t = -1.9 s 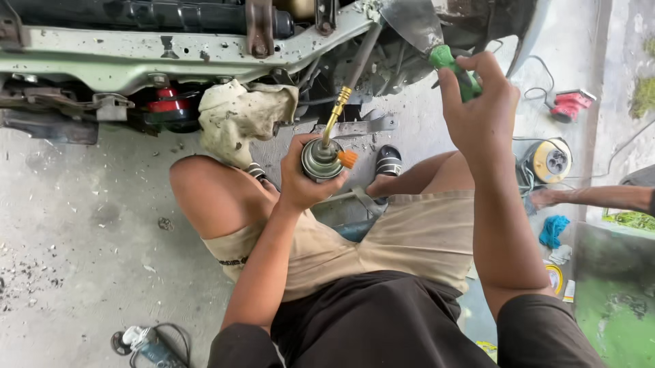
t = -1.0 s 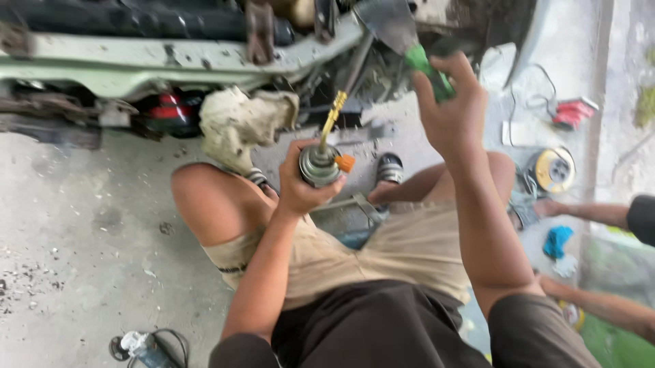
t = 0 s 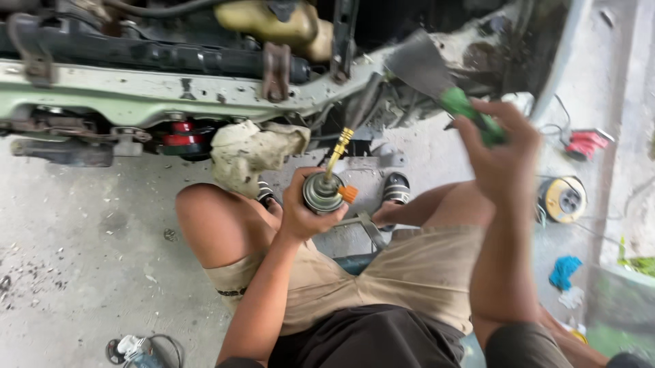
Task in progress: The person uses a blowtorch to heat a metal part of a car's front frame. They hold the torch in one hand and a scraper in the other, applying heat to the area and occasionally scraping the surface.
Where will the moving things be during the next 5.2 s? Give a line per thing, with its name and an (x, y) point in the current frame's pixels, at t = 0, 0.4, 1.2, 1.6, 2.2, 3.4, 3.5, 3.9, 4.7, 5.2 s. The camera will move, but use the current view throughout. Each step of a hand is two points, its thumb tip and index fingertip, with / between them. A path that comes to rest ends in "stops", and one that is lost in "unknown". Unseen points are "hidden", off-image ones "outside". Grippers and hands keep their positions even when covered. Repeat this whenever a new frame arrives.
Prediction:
metal scraper with green handle: (446, 92) (475, 54) (421, 79) (455, 90) (439, 111) (485, 59) (489, 61) (488, 59) (493, 89) (487, 78)
right hand: (460, 118)/(471, 109) (501, 62)/(512, 33) (436, 95)/(445, 82) (479, 108)/(482, 97) (451, 145)/(453, 127) (509, 67)/(532, 41) (514, 69)/(534, 46) (511, 64)/(535, 43) (502, 106)/(524, 90) (501, 97)/(523, 81)

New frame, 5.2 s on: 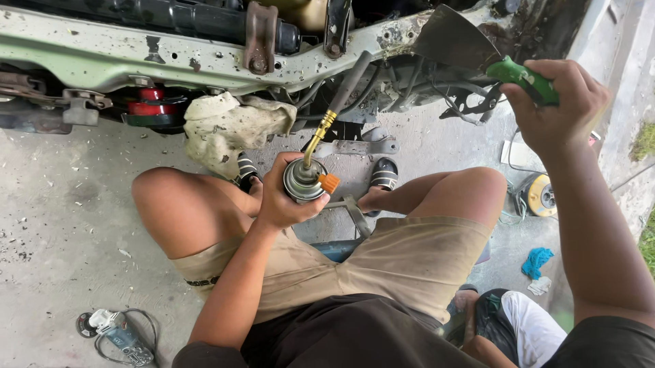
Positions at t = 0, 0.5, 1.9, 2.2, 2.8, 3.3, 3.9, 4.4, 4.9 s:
gas canister blowtorch with orange knob: (307, 172) (307, 173) (293, 180) (295, 180) (298, 182) (294, 182) (294, 186) (291, 182) (293, 181)
metal scraper with green handle: (491, 65) (483, 61) (468, 85) (462, 92) (454, 97) (470, 82) (478, 64) (503, 58) (489, 49)
left hand: (327, 195)/(307, 163) (327, 196)/(305, 162) (319, 207)/(298, 169) (321, 208)/(299, 171) (324, 208)/(303, 172) (321, 206)/(297, 172) stops
right hand: (505, 88)/(529, 71) (494, 80)/(530, 67) (469, 100)/(499, 97) (463, 114)/(493, 113) (450, 122)/(479, 127) (474, 97)/(503, 97) (482, 81)/(517, 76) (528, 59)/(535, 65) (508, 63)/(539, 46)

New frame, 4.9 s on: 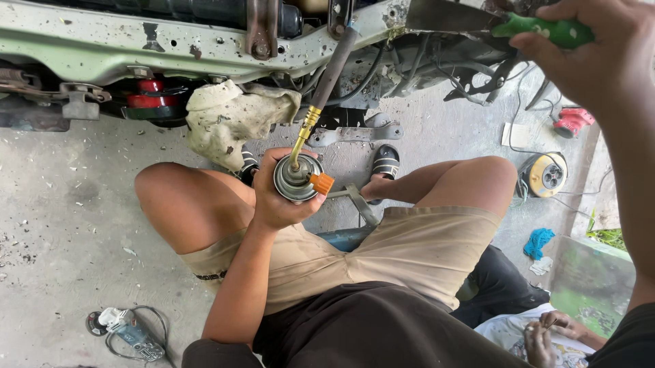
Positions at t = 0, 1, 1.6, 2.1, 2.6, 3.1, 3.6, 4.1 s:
gas canister blowtorch with orange knob: (297, 169) (304, 171) (306, 165) (305, 166) (302, 167) (305, 167) (310, 179) (298, 174)
metal scraper with green handle: (493, 24) (493, 37) (478, 50) (450, 80) (408, 94) (433, 87) (481, 46) (489, 42)
left hand: (322, 191)/(298, 158) (328, 196)/(303, 158) (332, 191)/(308, 158) (326, 185)/(303, 156) (327, 186)/(305, 157) (327, 187)/(305, 159) (330, 206)/(309, 164) (320, 200)/(297, 158)
right hand: (512, 38)/(546, 18) (504, 47)/(541, 40) (490, 62)/(518, 75) (445, 117)/(455, 99) (404, 123)/(405, 113) (436, 116)/(447, 99) (493, 61)/(501, 35) (503, 60)/(509, 35)

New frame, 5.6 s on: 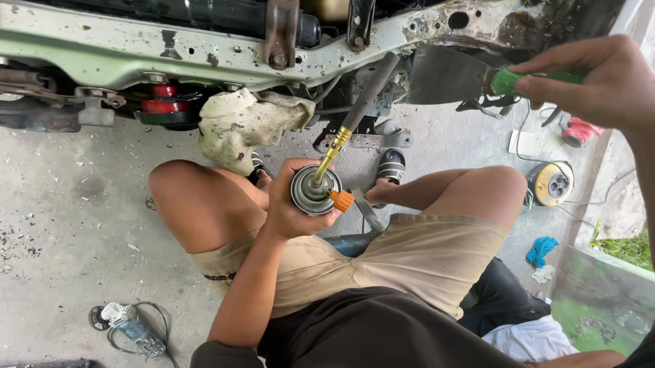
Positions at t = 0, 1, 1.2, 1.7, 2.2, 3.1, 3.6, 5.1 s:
metal scraper with green handle: (489, 82) (493, 74) (501, 77) (495, 39) (491, 48) (468, 89) (435, 71) (490, 99)
right hand: (517, 83)/(516, 67) (526, 85)/(515, 70) (529, 89)/(531, 73) (520, 37)/(523, 26) (513, 46)/(519, 44) (477, 128)/(482, 96) (445, 106)/(440, 79) (503, 129)/(502, 104)

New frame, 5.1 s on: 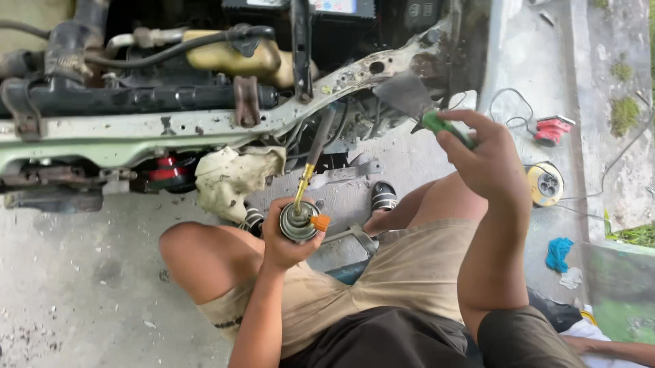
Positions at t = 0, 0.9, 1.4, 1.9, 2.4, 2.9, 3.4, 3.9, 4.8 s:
gas canister blowtorch with orange knob: (299, 214) (333, 197) (348, 194) (354, 191) (354, 188) (352, 182) (352, 183) (353, 188) (367, 188)
metal scraper with green handle: (427, 118) (457, 123) (439, 105) (422, 107) (428, 105) (422, 110) (424, 105) (436, 114) (437, 104)
left hand: (324, 227)/(302, 204) (351, 217)/(331, 190) (366, 214)/(340, 190) (373, 207)/(344, 183) (374, 206)/(342, 180) (373, 202)/(342, 177) (371, 202)/(342, 175) (373, 206)/(342, 181) (387, 205)/(353, 184)
right hand: (443, 138)/(438, 120) (459, 157)/(463, 140) (438, 129)/(437, 115) (408, 139)/(407, 122) (419, 137)/(417, 120) (422, 140)/(415, 123) (425, 133)/(422, 115) (434, 138)/(433, 120) (432, 136)/(430, 118)

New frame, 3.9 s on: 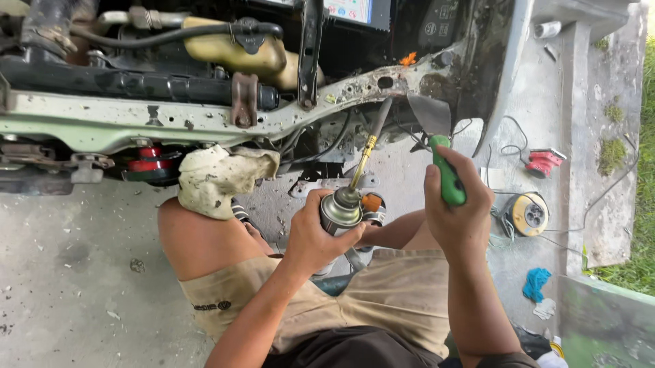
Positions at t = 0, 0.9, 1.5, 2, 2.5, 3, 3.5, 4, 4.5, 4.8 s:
gas canister blowtorch with orange knob: (344, 204) (359, 206) (363, 213) (355, 212) (337, 219) (334, 222) (334, 229) (341, 234) stops
metal scraper with green handle: (439, 139) (441, 129) (440, 125) (431, 127) (456, 143) (446, 189) (398, 208) (377, 243) stops
left hand: (363, 226)/(334, 196) (378, 227)/(345, 200) (386, 236)/(349, 204) (372, 232)/(341, 202) (354, 243)/(334, 213) (349, 243)/(330, 209) (348, 251)/(328, 218) (351, 253)/(333, 223) stops
right hand: (434, 164)/(436, 144) (432, 161)/(432, 142) (428, 146)/(428, 129) (424, 153)/(421, 138) (459, 173)/(468, 155) (455, 227)/(457, 208) (391, 244)/(401, 221) (359, 257)/(365, 233) stops

